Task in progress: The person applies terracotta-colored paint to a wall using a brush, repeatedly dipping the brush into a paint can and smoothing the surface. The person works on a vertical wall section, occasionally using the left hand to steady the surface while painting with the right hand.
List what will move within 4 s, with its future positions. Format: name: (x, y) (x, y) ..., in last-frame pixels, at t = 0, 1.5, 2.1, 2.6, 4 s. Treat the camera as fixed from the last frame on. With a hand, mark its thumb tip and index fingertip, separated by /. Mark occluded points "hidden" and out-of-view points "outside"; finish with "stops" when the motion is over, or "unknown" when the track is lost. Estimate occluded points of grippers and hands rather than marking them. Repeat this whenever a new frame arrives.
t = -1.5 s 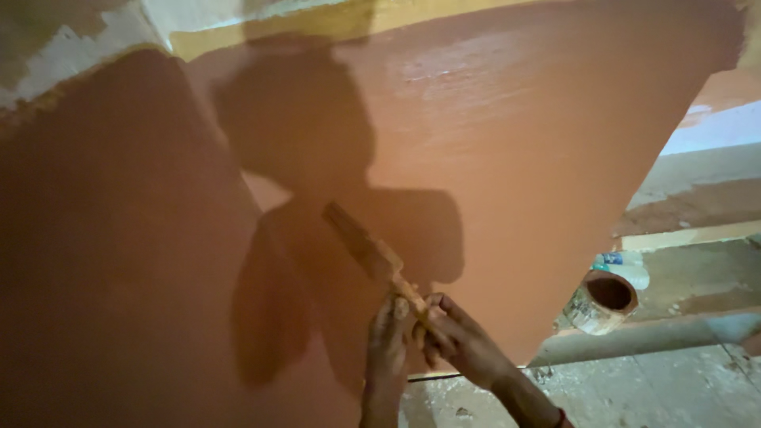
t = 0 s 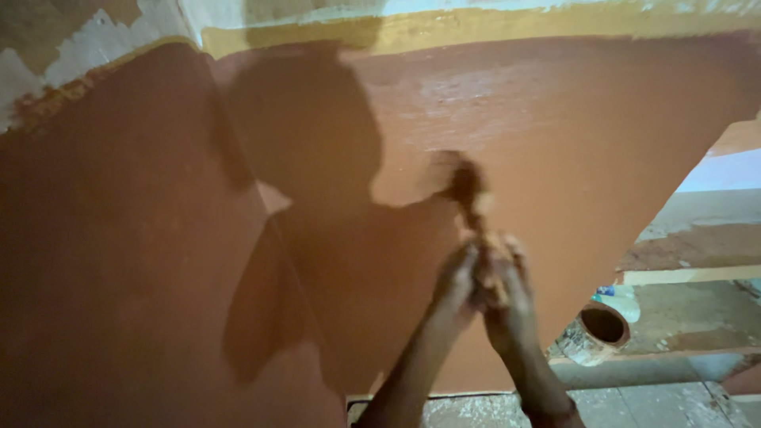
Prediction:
wooden-handled paintbrush: (478, 216) (356, 200) (611, 156) (336, 207) (479, 222)
left hand: (474, 239)/(493, 249) (381, 249)/(396, 240) (591, 178)/(604, 201) (357, 241)/(390, 246) (472, 252)/(496, 254)
right hand: (501, 262)/(509, 236) (393, 255)/(385, 218) (597, 207)/(625, 175) (391, 258)/(370, 229) (507, 278)/(504, 252)

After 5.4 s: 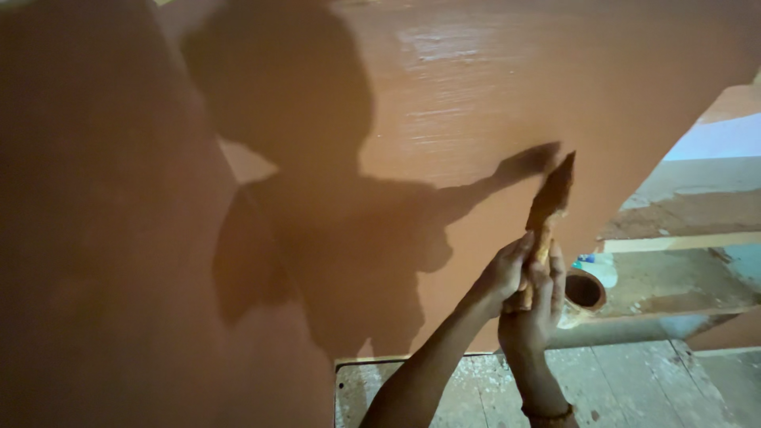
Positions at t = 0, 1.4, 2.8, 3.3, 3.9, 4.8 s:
wooden-handled paintbrush: (548, 220) (297, 221) (395, 232) (369, 238) (304, 259) (439, 236)
left hand: (527, 234)/(544, 254) (313, 247)/(343, 250) (397, 253)/(415, 263) (369, 265)/(390, 268) (310, 274)/(334, 281) (429, 263)/(447, 273)
right hand: (543, 280)/(550, 254) (340, 263)/(335, 240) (396, 287)/(399, 260) (397, 285)/(394, 263) (335, 294)/(329, 280) (441, 287)/(440, 271)

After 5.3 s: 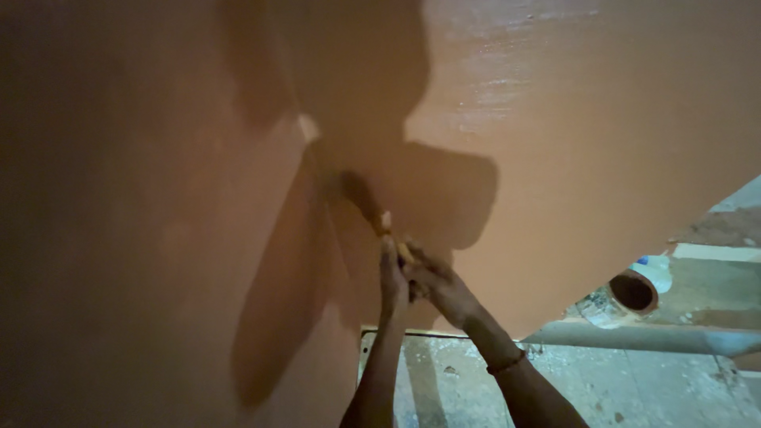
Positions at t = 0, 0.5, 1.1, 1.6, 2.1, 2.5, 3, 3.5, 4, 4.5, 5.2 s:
wooden-handled paintbrush: (382, 222) (408, 244) (580, 264) (378, 253) (590, 246) (463, 218) (473, 203) (560, 205) (435, 195) (745, 235) (450, 220)
left hand: (383, 244)/(408, 250) (416, 266)/(442, 270) (584, 293)/(580, 314) (402, 266)/(422, 271) (588, 266)/(584, 290) (469, 250)/(483, 259) (456, 235)/(467, 239) (519, 236)/(532, 240) (435, 234)/(448, 229) (705, 260)/(717, 265) (466, 264)/(480, 258)
right hand: (411, 267)/(404, 245) (440, 284)/(434, 266) (566, 319)/(568, 302) (424, 291)/(416, 273) (581, 306)/(586, 285) (491, 284)/(487, 262) (498, 274)/(493, 256) (557, 276)/(564, 257) (466, 263)/(461, 239) (723, 302)/(735, 274) (489, 287)/(482, 262)

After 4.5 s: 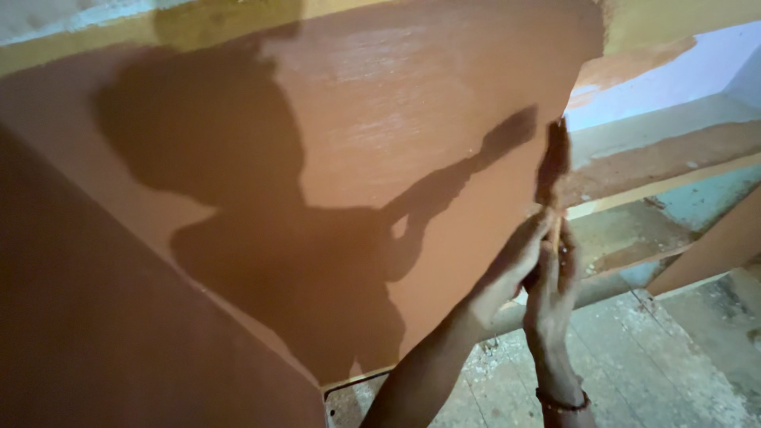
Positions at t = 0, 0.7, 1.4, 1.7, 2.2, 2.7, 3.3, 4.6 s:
wooden-handled paintbrush: (552, 190) (331, 249) (571, 193) (388, 227) (437, 221) (531, 221) (379, 255) (430, 251)
left hand: (537, 217)/(551, 217) (358, 285)/(372, 275) (564, 221)/(580, 225) (404, 276)/(410, 263) (441, 257)/(446, 247) (527, 256)/(536, 256) (398, 292)/(409, 289) (445, 284)/(441, 272)
right hand: (548, 248)/(553, 223) (381, 300)/(372, 278) (579, 251)/(581, 232) (423, 296)/(420, 269) (461, 279)/(462, 256) (541, 282)/(547, 262) (422, 304)/(415, 282) (459, 306)/(455, 288)

